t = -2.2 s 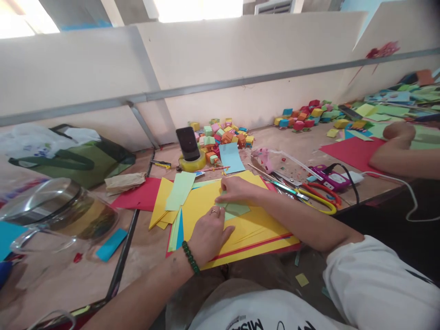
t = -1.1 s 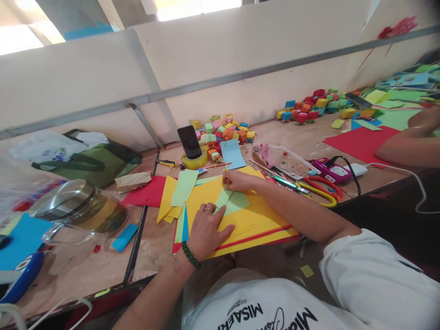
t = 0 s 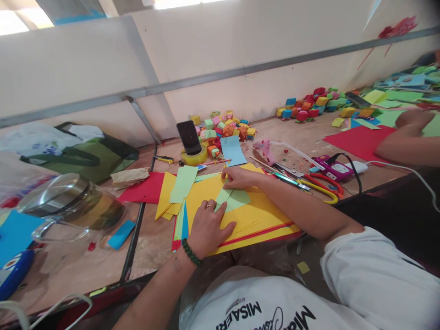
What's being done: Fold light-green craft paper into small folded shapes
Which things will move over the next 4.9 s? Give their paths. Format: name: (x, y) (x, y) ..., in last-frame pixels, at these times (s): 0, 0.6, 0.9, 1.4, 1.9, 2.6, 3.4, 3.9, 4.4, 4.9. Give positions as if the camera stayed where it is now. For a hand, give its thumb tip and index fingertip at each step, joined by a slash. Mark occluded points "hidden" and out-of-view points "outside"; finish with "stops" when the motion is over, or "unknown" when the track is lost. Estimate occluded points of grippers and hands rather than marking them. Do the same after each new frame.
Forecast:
small light-green folded paper: (224, 194) (224, 194) (224, 194) (223, 195) (223, 196) (225, 190) (227, 187) (224, 192) (227, 187) (223, 185)
left hand: (233, 220)/(226, 203) (233, 221)/(226, 205) (233, 221)/(225, 203) (234, 221)/(225, 204) (234, 221)/(225, 204) (233, 220)/(226, 207) (231, 219)/(227, 211) (231, 218)/(226, 209) (227, 199)/(221, 199) (215, 192)/(214, 200)
right hand: (225, 187)/(223, 179) (224, 188)/(222, 179) (225, 188)/(223, 180) (222, 190)/(222, 180) (221, 191)/(221, 178) (229, 195)/(224, 178) (231, 189)/(227, 173) (224, 188)/(228, 174) (226, 173)/(229, 175) (223, 171)/(224, 174)

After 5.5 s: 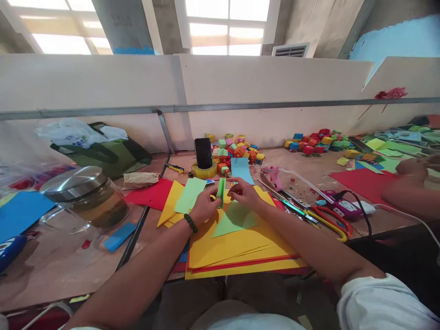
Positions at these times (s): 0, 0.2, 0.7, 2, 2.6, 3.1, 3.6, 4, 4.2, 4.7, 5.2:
small light-green folded paper: (221, 191) (223, 192) (221, 193) (222, 193) (226, 197) (231, 200) (227, 199) (226, 193) (224, 190) stops
left hand: (219, 200)/(221, 198) (219, 201)/(214, 201) (221, 193)/(220, 197) (223, 192)/(222, 192) (221, 188)/(224, 189) (226, 194)/(223, 197) (222, 193)/(217, 197) (222, 192)/(215, 190) (220, 192)/(213, 189) (230, 199)/(226, 194) (216, 181)/(225, 190)
right hand: (227, 192)/(227, 182) (226, 193)/(227, 180) (230, 192)/(228, 180) (228, 192)/(227, 192) (233, 192)/(224, 192) (233, 189)/(226, 192) (233, 194)/(233, 196) (233, 189)/(231, 183) (232, 199)/(227, 182) (228, 195)/(229, 181) (234, 188)/(230, 179)

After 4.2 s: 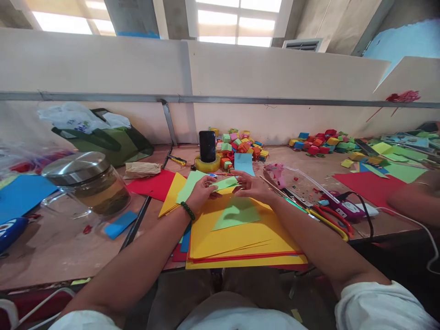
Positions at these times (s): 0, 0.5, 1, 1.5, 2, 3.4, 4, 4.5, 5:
left hand: (222, 186)/(216, 183) (233, 194)/(228, 188) (219, 174)/(228, 184) (227, 183)/(227, 184) (234, 197)/(232, 186) unknown
right hand: (235, 193)/(229, 177) (231, 189)/(232, 175) (237, 182)/(233, 174) (238, 177)/(238, 180) (234, 184)/(231, 177) (230, 189)/(229, 172) (235, 182)/(236, 168) (235, 194)/(225, 191) (235, 182)/(232, 183)

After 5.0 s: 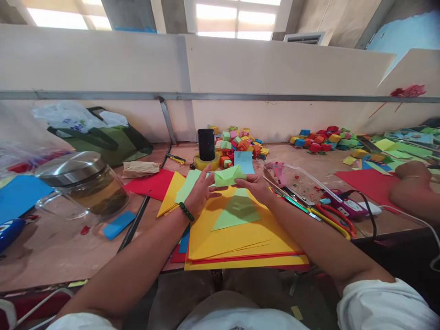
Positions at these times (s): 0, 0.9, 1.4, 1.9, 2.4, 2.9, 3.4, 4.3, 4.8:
small light-green folded paper: (228, 176) (227, 181) (228, 183) (229, 184) (229, 187) (227, 189) (226, 190) (231, 189) (233, 192)
left hand: (218, 174)/(219, 167) (226, 184)/(223, 182) (228, 185)/(225, 183) (227, 186)/(225, 183) (224, 183)/(222, 189) (219, 189)/(221, 190) (223, 188)/(215, 192) (232, 191)/(226, 192) (232, 190)/(230, 197)
right hand: (235, 181)/(232, 182) (231, 184)/(231, 178) (232, 185)/(230, 180) (233, 186)/(232, 183) (233, 188)/(227, 183) (236, 195)/(231, 193) (236, 197)/(230, 196) (230, 197)/(233, 200) (231, 191)/(238, 198)

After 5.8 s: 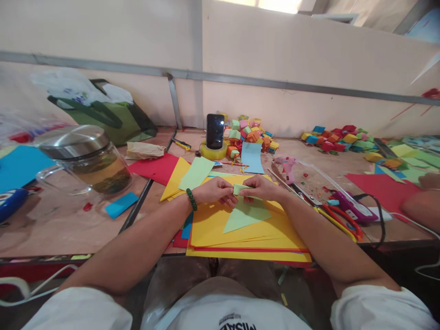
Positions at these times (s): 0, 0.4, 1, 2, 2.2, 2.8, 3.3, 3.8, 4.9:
small light-green folded paper: (240, 190) (240, 190) (239, 187) (241, 174) (247, 178) (242, 172) (241, 174) (238, 178) (232, 183)
left hand: (243, 192)/(234, 199) (244, 191)/(235, 198) (244, 186)/(232, 193) (236, 172)/(235, 180) (241, 176)/(240, 181) (237, 171)/(233, 179) (240, 178)/(233, 182) (235, 171)/(234, 180) (241, 185)/(230, 192)
right hand: (238, 197)/(245, 199) (237, 196)/(246, 199) (240, 195)/(245, 195) (244, 178)/(242, 178) (242, 179)/(242, 176) (256, 160)/(255, 164) (243, 176)/(247, 175) (242, 179)/(244, 177) (240, 177)/(239, 177)

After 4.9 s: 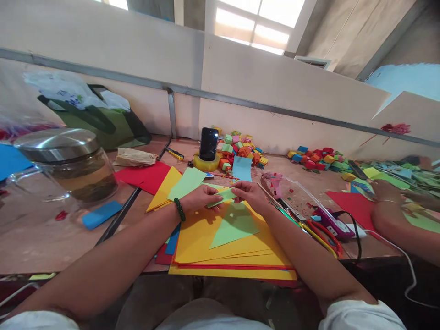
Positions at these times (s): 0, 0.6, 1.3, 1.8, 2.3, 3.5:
small light-green folded paper: (223, 196) (221, 201) (225, 203) (224, 204) (224, 204) (230, 191)
left hand: (231, 199)/(220, 205) (234, 202)/(224, 210) (234, 205)/(224, 211) (233, 202)/(226, 209) (229, 200)/(226, 207) (229, 192)/(223, 193)
right hand: (230, 190)/(230, 190) (226, 197)/(227, 196) (230, 195)/(229, 198) (226, 198)/(229, 200) (230, 196)/(231, 198) (233, 186)/(236, 190)

